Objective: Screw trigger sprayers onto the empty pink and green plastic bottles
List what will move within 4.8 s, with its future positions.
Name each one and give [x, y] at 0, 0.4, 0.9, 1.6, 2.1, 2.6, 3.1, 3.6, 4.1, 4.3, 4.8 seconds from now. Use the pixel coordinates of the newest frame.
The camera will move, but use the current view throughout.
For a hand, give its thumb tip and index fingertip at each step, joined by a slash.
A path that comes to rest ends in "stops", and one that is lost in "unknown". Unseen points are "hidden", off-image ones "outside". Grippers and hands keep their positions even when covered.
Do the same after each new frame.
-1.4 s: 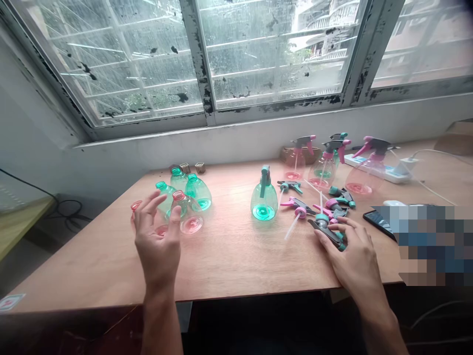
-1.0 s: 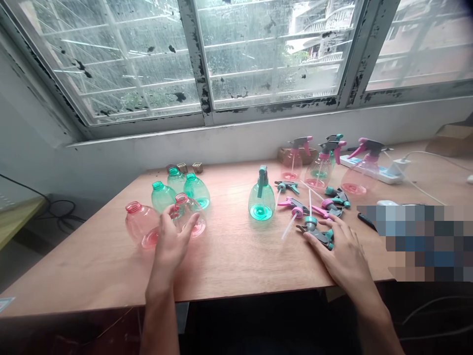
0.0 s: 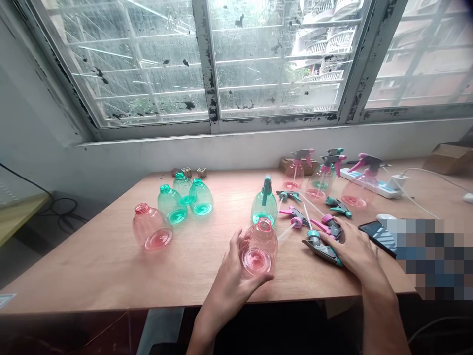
translucent pink plastic bottle: [259, 249] [257, 247] [238, 231] [245, 243] [254, 253] [258, 252] [259, 243] [259, 244] [260, 240] [260, 242] [264, 240]
pink and gray trigger sprayer: [333, 228] [333, 227] [376, 233] [337, 245] [301, 267] [306, 261] [306, 265] [306, 263] [306, 262] [305, 263] [311, 261]
left hand: [271, 274]/[245, 229] [268, 267]/[247, 232] [241, 247]/[222, 228] [249, 252]/[226, 226] [233, 248]/[229, 227] [268, 275]/[237, 223] [261, 261]/[238, 224] [251, 255]/[236, 227] [249, 255]/[239, 225] [254, 259]/[231, 224] [253, 257]/[240, 224]
right hand: [320, 228]/[331, 220] [319, 228]/[332, 220] [366, 229]/[383, 217] [336, 234]/[334, 226] [284, 267]/[284, 257] [287, 259]/[289, 256] [285, 265]/[287, 259] [284, 263]/[285, 258] [284, 260]/[287, 254] [284, 262]/[287, 258] [290, 256]/[291, 254]

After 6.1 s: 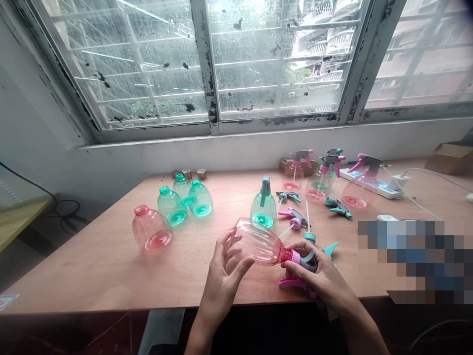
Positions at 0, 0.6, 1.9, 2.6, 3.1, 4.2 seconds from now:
left hand: [249, 254]/[236, 231] [257, 261]/[235, 227] [248, 256]/[235, 236] [249, 256]/[229, 231] [252, 257]/[238, 227] [254, 258]/[239, 226]

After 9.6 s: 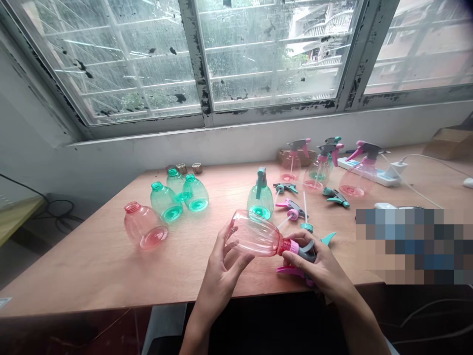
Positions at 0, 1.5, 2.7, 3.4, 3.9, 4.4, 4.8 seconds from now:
left hand: [249, 249]/[234, 220] [251, 252]/[230, 219] [256, 263]/[232, 219] stops
right hand: [282, 252]/[286, 245] [282, 253]/[284, 249] [286, 249]/[287, 247] stops

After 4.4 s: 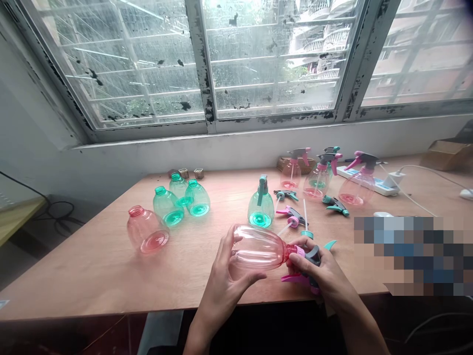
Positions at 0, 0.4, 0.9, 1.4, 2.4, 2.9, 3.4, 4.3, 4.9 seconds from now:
left hand: [262, 269]/[237, 226] [260, 270]/[232, 225] [262, 272]/[238, 226] [260, 268]/[236, 228] [249, 258]/[235, 227] [249, 257]/[235, 227] [248, 254]/[236, 227] stops

